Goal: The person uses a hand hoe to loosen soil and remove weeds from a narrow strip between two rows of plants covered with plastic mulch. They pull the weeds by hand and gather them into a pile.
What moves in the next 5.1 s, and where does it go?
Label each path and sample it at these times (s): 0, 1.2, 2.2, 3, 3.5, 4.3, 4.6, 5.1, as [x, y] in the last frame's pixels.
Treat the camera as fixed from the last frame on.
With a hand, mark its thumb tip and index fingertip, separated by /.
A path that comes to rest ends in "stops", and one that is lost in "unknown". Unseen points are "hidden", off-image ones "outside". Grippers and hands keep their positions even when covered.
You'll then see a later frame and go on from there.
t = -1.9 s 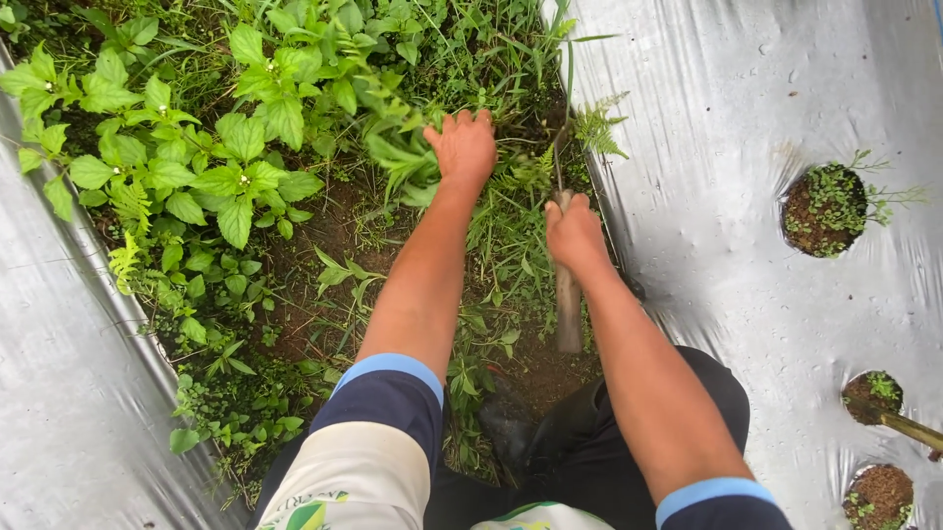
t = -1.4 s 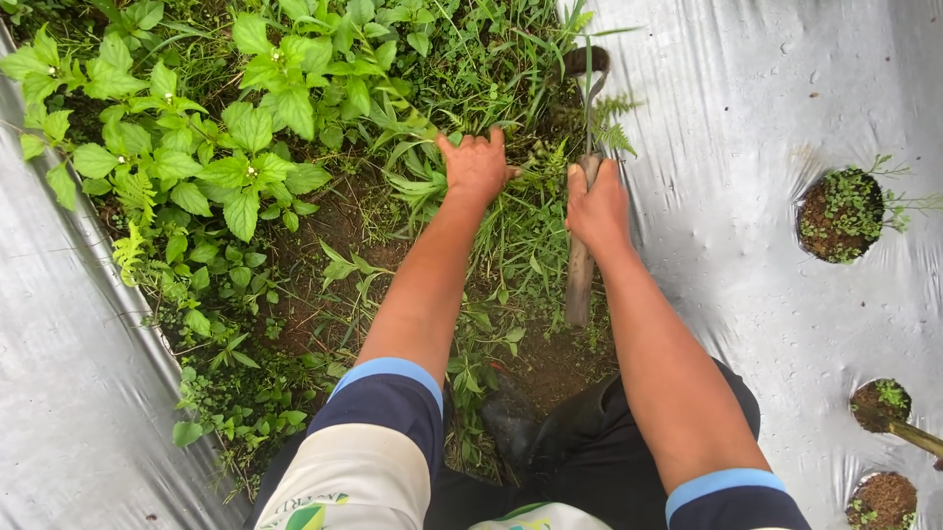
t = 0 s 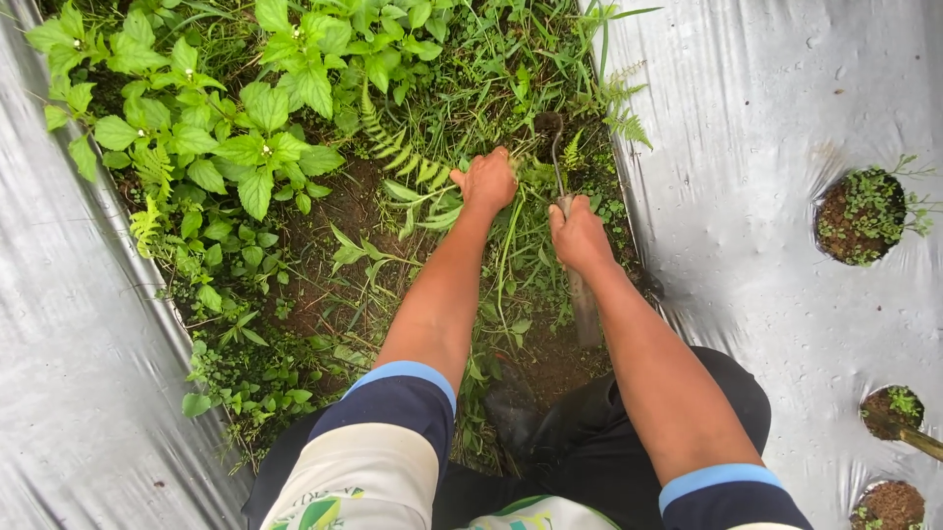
curved sickle with wooden handle: [566, 206] [562, 207] [560, 215] [574, 253] [550, 223] [576, 350] [622, 408] [596, 406]
bunch of leafy weeds with fern frond: [460, 188] [456, 182] [454, 185] [434, 205] [435, 218] [395, 271] [510, 364] [510, 407]
left hand: [505, 170]/[502, 169] [505, 162]/[498, 158] [501, 165]/[496, 163] [478, 186]/[471, 182] [481, 198]/[475, 199] [462, 244]/[449, 238] [523, 338]/[464, 302] [492, 364]/[491, 353]
right hand: [551, 208]/[567, 212] [540, 210]/[560, 215] [543, 211]/[561, 222] [562, 244]/[562, 259] [535, 218]/[546, 228] [560, 352]/[566, 342] [602, 408]/[607, 403] [584, 412]/[590, 407]

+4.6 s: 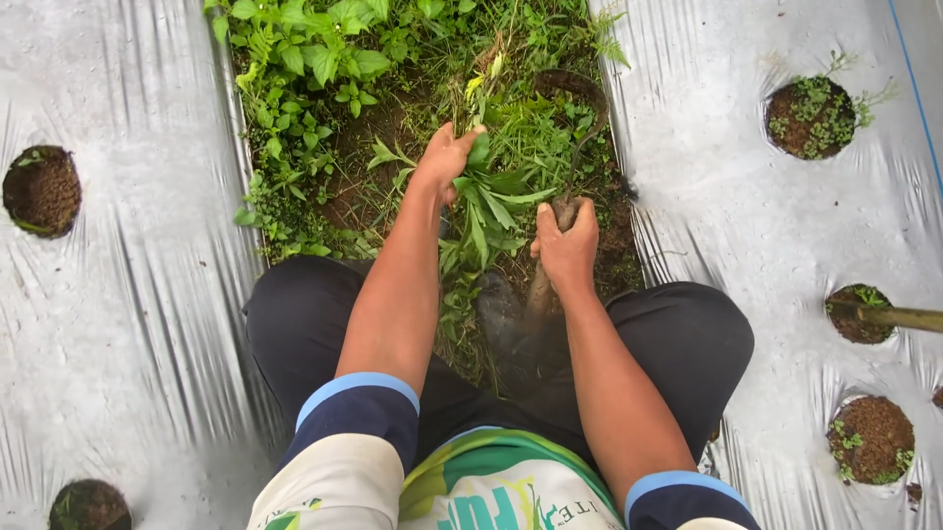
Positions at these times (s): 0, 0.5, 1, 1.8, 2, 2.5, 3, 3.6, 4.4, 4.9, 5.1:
curved sickle with wooden handle: [564, 211] [555, 248] [531, 256] [487, 254] [481, 252] [498, 232] [480, 223] [498, 225] [500, 255] [518, 238] [499, 223]
bunch of leafy weeds with fern frond: [480, 180] [481, 243] [466, 303] [451, 298] [446, 293] [450, 290] [459, 295] [449, 280] [460, 274] [449, 271] [453, 263]
left hand: [485, 127]/[451, 130] [467, 185]/[471, 190] [475, 241]/[483, 251] [429, 241]/[435, 251] [418, 239]/[421, 250] [434, 239]/[443, 240] [465, 260]/[462, 254] [439, 237]/[454, 239] [421, 234]/[435, 240] [419, 230]/[432, 229] [435, 231]/[442, 241]
right hand: [546, 205]/[554, 211] [544, 253]/[549, 249] [519, 258]/[523, 257] [479, 266]/[487, 262] [473, 264]/[482, 262] [484, 244]/[490, 245] [448, 232]/[463, 242] [470, 224]/[480, 232] [485, 268]/[498, 268] [507, 245]/[514, 251] [472, 231]/[478, 231]

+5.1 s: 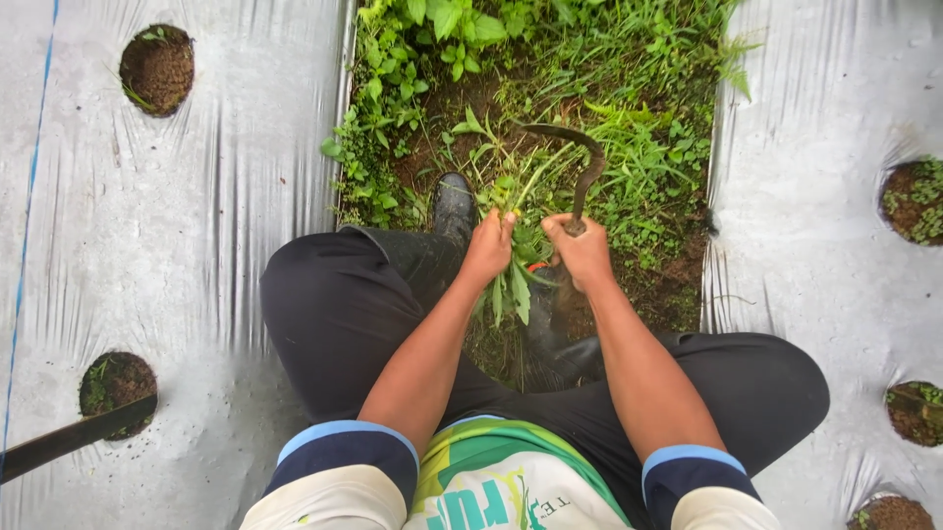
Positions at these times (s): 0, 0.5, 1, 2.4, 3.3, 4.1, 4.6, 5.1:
curved sickle with wooden handle: [575, 224] [565, 228] [570, 228] [560, 261] [564, 228] [588, 225] [587, 224] [562, 256]
bunch of leafy weeds with fern frond: [516, 250] [529, 285] [520, 280] [512, 256] [504, 245] [532, 257] [531, 249] [502, 209]
left hand: [509, 213]/[510, 226] [536, 252]/[535, 254] [518, 238]/[523, 246] [494, 212]/[506, 223] [539, 236]/[535, 227] [529, 238]/[531, 257] [536, 245]/[531, 263] [502, 208]/[500, 215]
right hand: [546, 224]/[550, 226] [532, 229]/[543, 238] [535, 240]/[547, 243] [545, 265]/[557, 268] [531, 223]/[540, 235] [548, 231]/[551, 224] [549, 221]/[554, 221] [544, 244]/[554, 263]

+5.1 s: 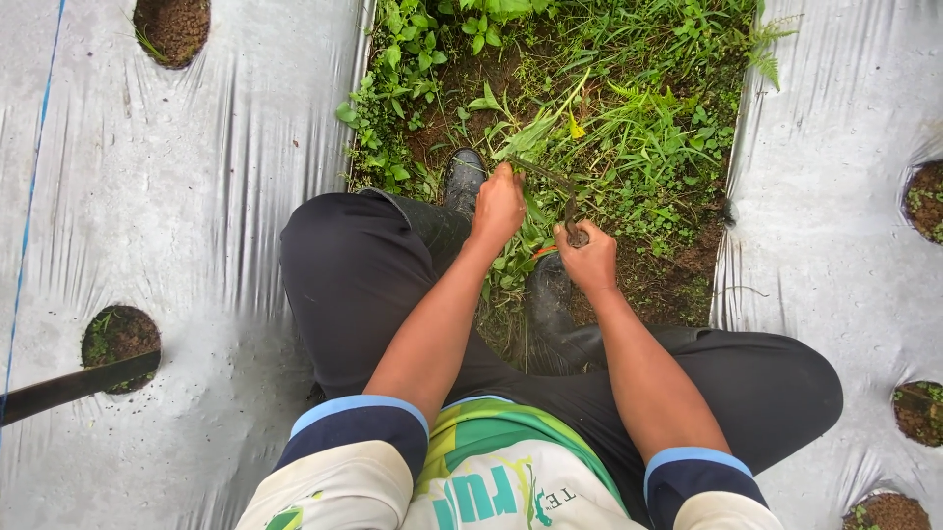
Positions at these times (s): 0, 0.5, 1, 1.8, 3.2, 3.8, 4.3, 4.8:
curved sickle with wooden handle: [576, 236] [581, 232] [608, 212] [616, 197] [576, 231] [575, 232] [578, 231] [601, 216]
bunch of leafy weeds with fern frond: [519, 184] [524, 187] [503, 180] [559, 218] [514, 191] [511, 188] [519, 193] [525, 188]
left hand: [519, 182]/[516, 190] [524, 184]/[528, 182] [532, 169]/[532, 176] [574, 215]/[574, 208] [518, 173]/[523, 172] [517, 181]/[529, 174] [521, 176]/[532, 180] [531, 185]/[523, 177]
right hand: [559, 222]/[568, 242] [566, 231]/[574, 246] [590, 201]/[592, 217] [582, 193]/[590, 205] [560, 229]/[575, 238] [561, 234]/[574, 241] [567, 230]/[576, 243] [581, 209]/[588, 221]

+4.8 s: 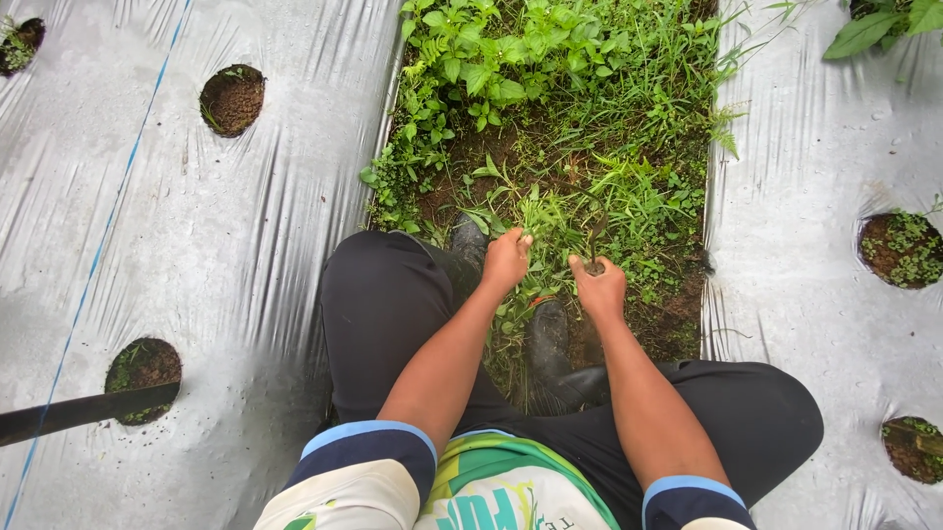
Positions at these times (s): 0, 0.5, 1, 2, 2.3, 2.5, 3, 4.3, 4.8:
curved sickle with wooden handle: [592, 265] [580, 259] [596, 259] [572, 276] [569, 285] [567, 286] [569, 286] [596, 265] [571, 277]
bunch of leafy weeds with fern frond: [523, 240] [540, 269] [555, 272] [520, 242] [519, 244] [520, 244] [525, 240] [553, 276] [523, 247]
left hand: [529, 238]/[521, 231] [540, 267]/[542, 270] [564, 267]/[559, 259] [521, 233]/[528, 241] [522, 232]/[526, 236] [524, 236]/[526, 236] [524, 235]/[530, 237] [554, 271]/[557, 279] [525, 237]/[531, 241]
right hand: [574, 259]/[581, 270] [554, 252]/[561, 267] [563, 253]/[571, 258] [553, 270]/[562, 283] [554, 289]/[566, 300] [553, 291]/[566, 299] [564, 290]/[571, 298] [567, 263]/[566, 268] [556, 270]/[562, 285]

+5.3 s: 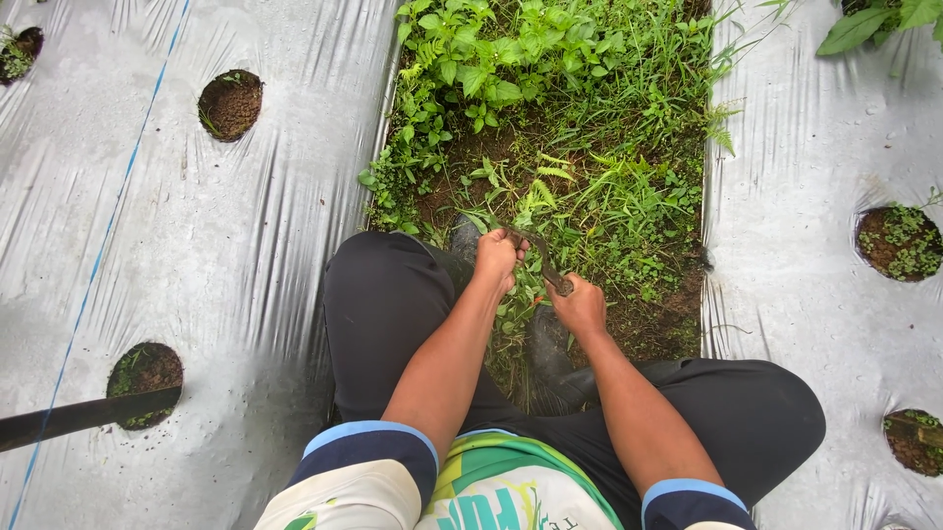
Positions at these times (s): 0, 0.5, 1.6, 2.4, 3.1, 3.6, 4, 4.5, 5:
curved sickle with wooden handle: [560, 284] [563, 285] [581, 263] [565, 263] [520, 280] [515, 288] [507, 292] [507, 295] [523, 288]
bunch of leafy weeds with fern frond: [511, 240] [516, 245] [547, 275] [529, 278] [467, 272] [448, 258] [444, 252] [440, 250] [441, 231]
left hand: [514, 238]/[520, 236] [518, 237]/[525, 239] [545, 268]/[548, 254] [527, 274]/[526, 271] [469, 270]/[467, 264] [460, 256]/[452, 249] [456, 251]/[449, 244] [448, 251]/[445, 245] [448, 231]/[447, 227]
right hand: [544, 288]/[556, 295] [551, 290]/[562, 298] [555, 252]/[557, 264] [536, 268]/[541, 273] [499, 281]/[509, 287] [492, 289]/[504, 295] [484, 294]/[498, 301] [485, 294]/[498, 303] [499, 287]/[513, 299]

